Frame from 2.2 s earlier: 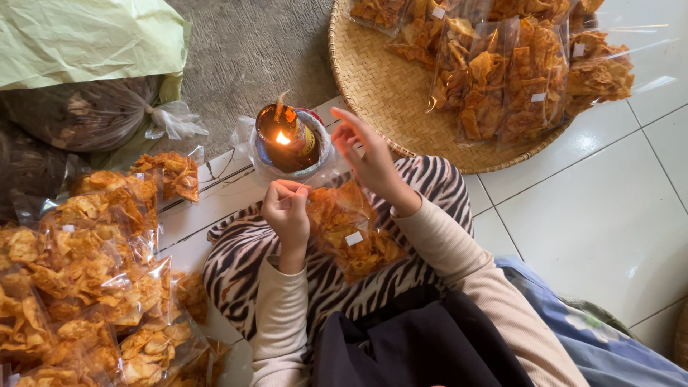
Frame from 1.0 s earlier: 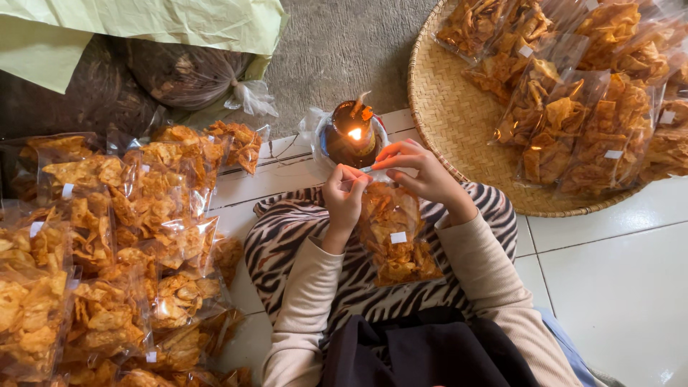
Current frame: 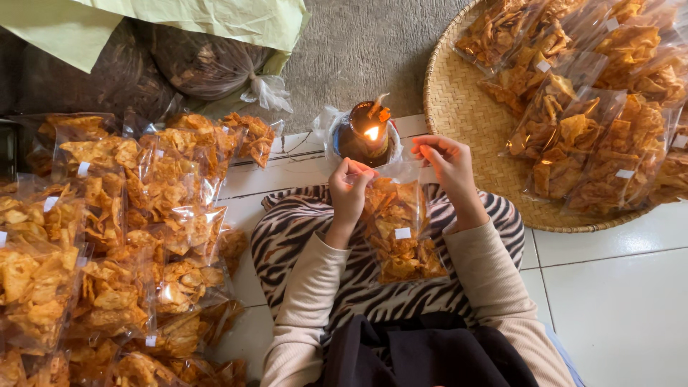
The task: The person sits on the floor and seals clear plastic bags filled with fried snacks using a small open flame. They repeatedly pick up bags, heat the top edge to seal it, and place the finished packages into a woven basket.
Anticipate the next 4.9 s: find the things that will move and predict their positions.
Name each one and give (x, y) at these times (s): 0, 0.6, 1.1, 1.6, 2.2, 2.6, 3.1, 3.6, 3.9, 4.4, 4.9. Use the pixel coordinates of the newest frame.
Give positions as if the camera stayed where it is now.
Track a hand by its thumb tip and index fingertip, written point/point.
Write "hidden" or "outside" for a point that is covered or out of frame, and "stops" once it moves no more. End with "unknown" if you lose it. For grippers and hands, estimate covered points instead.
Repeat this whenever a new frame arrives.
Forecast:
clear bag of fried chips: (400, 226) (400, 227) (399, 227) (401, 229) (382, 209) (382, 203) stops
left hand: (369, 171)/(363, 178) (370, 172)/(364, 179) (369, 172)/(364, 180) (372, 173)/(364, 181) (351, 151)/(347, 156) (345, 147)/(342, 154) (343, 147)/(339, 154) (341, 146)/(338, 153) (341, 147)/(338, 154) (338, 148)/(337, 155) (336, 150)/(335, 158)
right hand: (425, 147)/(415, 142) (421, 148)/(415, 143) (419, 146)/(418, 152) (400, 169)/(399, 168) (389, 148)/(388, 152) (385, 143)/(386, 147) (381, 140)/(388, 146) stops

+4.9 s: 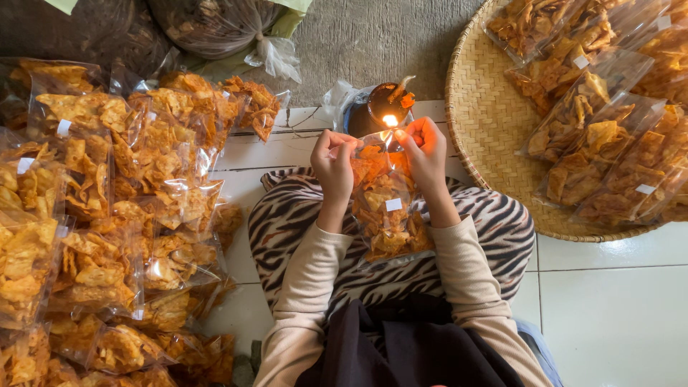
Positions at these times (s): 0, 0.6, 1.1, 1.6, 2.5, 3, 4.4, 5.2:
clear bag of fried chips: (389, 200) (388, 201) (386, 201) (385, 201) (383, 204) (393, 219) (396, 224) (394, 231)
left hand: (350, 141)/(348, 150) (348, 142)/(345, 151) (346, 143)/(343, 152) (344, 144)/(342, 154) (344, 146)/(341, 156) (370, 163)/(365, 172) (378, 167)/(372, 175) (388, 174)/(379, 183)
right hand: (400, 132)/(406, 137) (401, 133)/(405, 137) (402, 132)/(405, 137) (402, 133)/(405, 137) (400, 133)/(401, 139) (436, 161)/(432, 152) (428, 172)/(450, 140) (426, 175)/(435, 152)

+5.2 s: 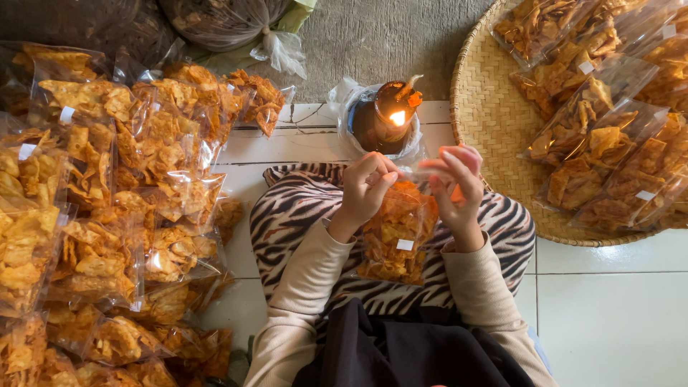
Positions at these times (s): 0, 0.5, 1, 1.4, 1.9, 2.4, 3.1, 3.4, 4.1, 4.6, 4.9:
clear bag of fried chips: (398, 228) (398, 225) (398, 220) (399, 221) (398, 225) (399, 220) (399, 220) (400, 221) (401, 221) (415, 221) (355, 250)
left hand: (392, 171)/(383, 180) (387, 168)/(378, 177) (381, 164)/(373, 174) (382, 164)/(374, 174) (387, 168)/(380, 176) (381, 162)/(375, 171) (382, 161)/(374, 170) (382, 161)/(374, 170) (385, 160)/(376, 168) (411, 242)/(397, 200) (346, 265)/(320, 229)
right hand: (430, 172)/(441, 149) (427, 169)/(468, 125) (443, 158)/(473, 124) (448, 157)/(472, 125) (427, 171)/(426, 154) (442, 157)/(441, 156) (441, 159)/(439, 157) (444, 157)/(447, 158) (455, 154)/(448, 159) (491, 162)/(473, 163) (400, 209)/(388, 191)

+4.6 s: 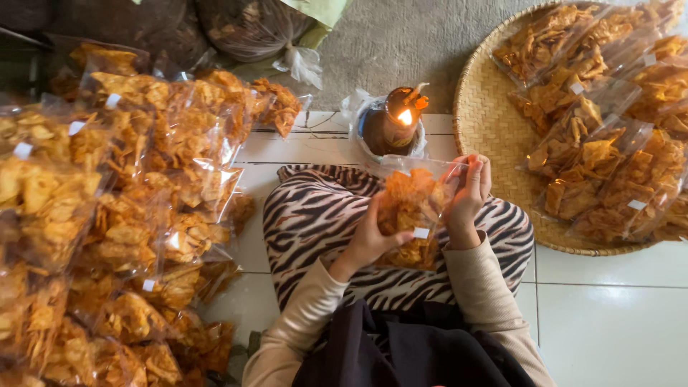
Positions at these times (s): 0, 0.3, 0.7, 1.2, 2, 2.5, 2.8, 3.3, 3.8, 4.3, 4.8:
clear bag of fried chips: (413, 214) (357, 240) (309, 260) outside outside hidden hidden hidden hidden hidden hidden
round woven bamboo tray: (581, 129) (581, 129) (581, 129) (581, 129) (581, 129) (581, 129) (558, 142) (558, 128) (555, 126) (559, 112) (567, 112)
left hand: (408, 232)/(396, 194) (348, 252)/(325, 220) (340, 302)/(299, 264) (71, 376)/outside outside (285, 237)/(273, 221) (346, 225)/(345, 213) (340, 207)/(337, 196) (342, 207)/(338, 196) (339, 207)/(333, 194) (338, 205)/(330, 192)
right hand: (481, 162)/(465, 163) (399, 202)/(389, 186) (350, 278)/(335, 239) (340, 271)/(323, 258) (413, 226)/(416, 230) (541, 255)/(560, 244) (525, 242)/(536, 243) (520, 234)/(533, 224) (545, 236)/(565, 233) (503, 226)/(512, 220) (620, 237)/(642, 224)

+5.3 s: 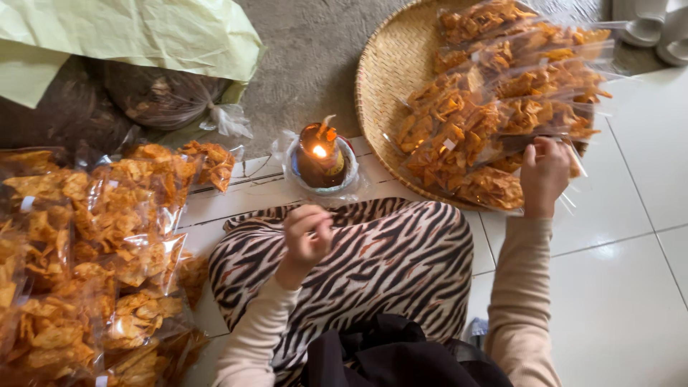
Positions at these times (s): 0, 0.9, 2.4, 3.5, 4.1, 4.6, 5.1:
clear bag of fried chips: (462, 133) (397, 187) (378, 201) (368, 200) (371, 206) (377, 210) (367, 211)
left hand: (322, 221)/(317, 218) (377, 224)/(353, 184) (379, 225)/(359, 182) (372, 217)/(340, 172) (363, 202)/(364, 197) (370, 210)/(362, 209) (353, 196)/(349, 199)
right hand: (528, 149)/(536, 141) (438, 168)/(427, 166) (385, 199)/(383, 188) (383, 195)/(378, 182) (386, 191)/(384, 190) (383, 194)/(383, 195) (389, 188)/(384, 192)

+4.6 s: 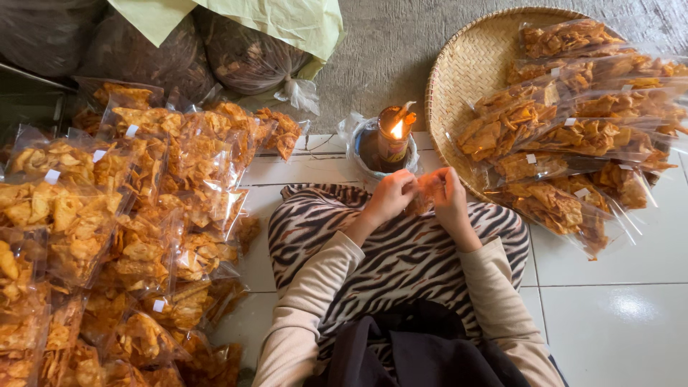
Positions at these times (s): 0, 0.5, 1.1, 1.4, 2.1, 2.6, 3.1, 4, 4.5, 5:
clear bag of fried chips: (424, 193) (414, 191) (409, 190) (414, 191) (406, 190) (399, 190) (400, 186) (408, 194) (407, 194) (402, 191)
left hand: (418, 190)/(411, 187) (407, 172)/(402, 175) (406, 180)/(399, 180) (410, 179)/(406, 177) (391, 170)/(392, 177) (383, 168)/(380, 180) (379, 163)/(376, 177) (403, 182)/(401, 180) (403, 186)/(398, 183) (389, 166)/(392, 174)
right hand: (435, 176)/(435, 177) (443, 170)/(436, 174) (433, 172)/(430, 172) (434, 170)/(432, 175) (447, 165)/(442, 166) (439, 165)/(437, 176) (445, 164)/(438, 171) (426, 179)/(423, 178) (424, 178)/(420, 178) (436, 173)/(429, 177)

